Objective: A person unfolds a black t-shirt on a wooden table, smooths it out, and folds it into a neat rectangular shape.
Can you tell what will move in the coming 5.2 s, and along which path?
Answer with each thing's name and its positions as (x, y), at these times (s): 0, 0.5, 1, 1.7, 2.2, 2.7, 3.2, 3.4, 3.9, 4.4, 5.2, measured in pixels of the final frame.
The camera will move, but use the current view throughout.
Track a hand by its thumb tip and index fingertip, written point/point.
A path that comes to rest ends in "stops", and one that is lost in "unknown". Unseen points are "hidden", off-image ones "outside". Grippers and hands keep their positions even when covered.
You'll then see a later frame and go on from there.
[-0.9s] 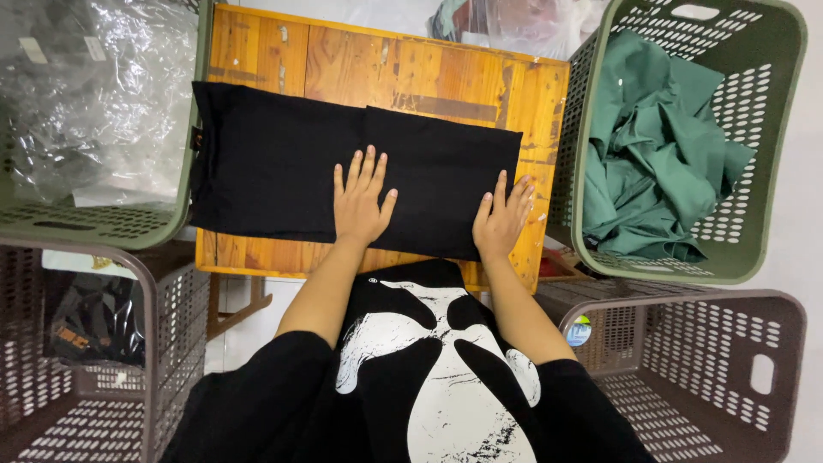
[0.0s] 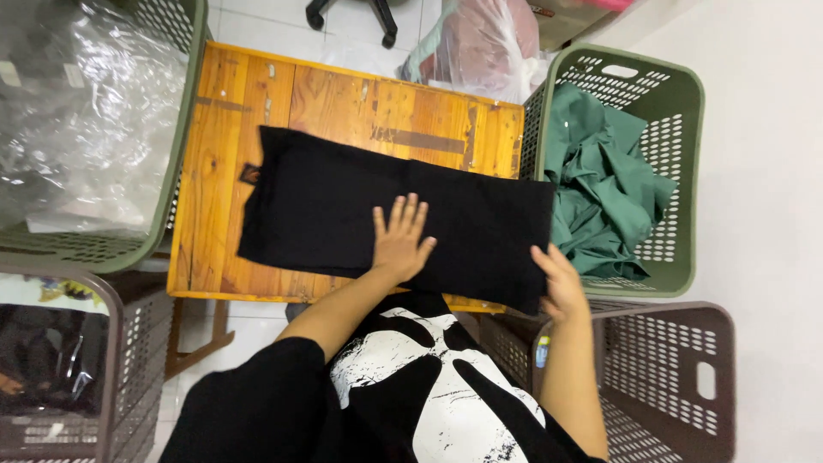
black t-shirt: (396, 219) (378, 202) (363, 196) (373, 201) stops
left hand: (433, 237)/(425, 204) (390, 179)/(395, 161) (333, 180)/(334, 157) (348, 212)/(346, 178) (359, 190)/(342, 160) (362, 169)/(350, 128) (335, 229)/(338, 199) (328, 232)/(321, 196) (326, 260)/(306, 221) (343, 218)/(324, 181) (320, 245)/(306, 245)
right hand: (539, 250)/(536, 238) (396, 219)/(414, 190) (377, 228)/(391, 197) (399, 206)/(425, 179) (409, 185)/(435, 159) (416, 186)/(442, 161) (394, 242)/(405, 211) (392, 242)/(403, 213) (398, 257)/(405, 226) (399, 228)/(424, 196) (314, 295)/(311, 235)

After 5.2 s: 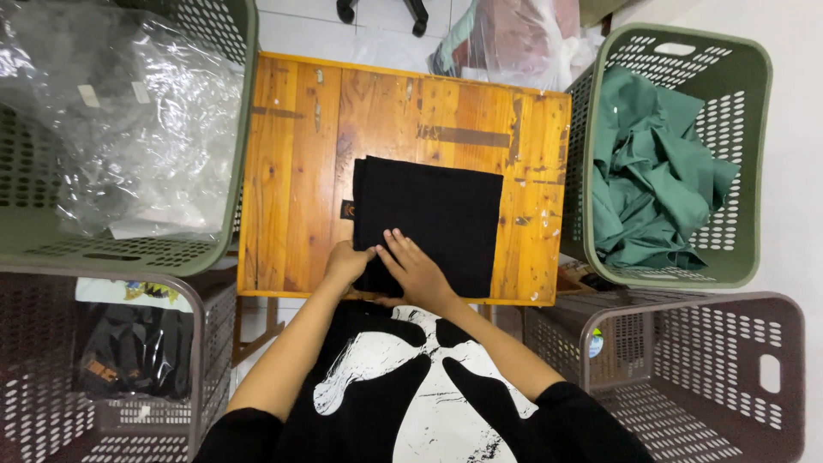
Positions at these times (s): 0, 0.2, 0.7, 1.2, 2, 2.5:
black t-shirt: (427, 228) (424, 227) (366, 250) (375, 191) (370, 185) (380, 206)
left hand: (378, 251)/(363, 251) (385, 237)/(383, 235) (294, 220)/(249, 166) (299, 147)/(293, 148) (310, 244)/(308, 239) (344, 291)/(335, 287)
right hand: (378, 301)/(376, 246) (369, 284)/(371, 240) (434, 259)/(426, 207) (474, 141)/(470, 152) (434, 233)/(439, 226) (443, 248)/(458, 233)

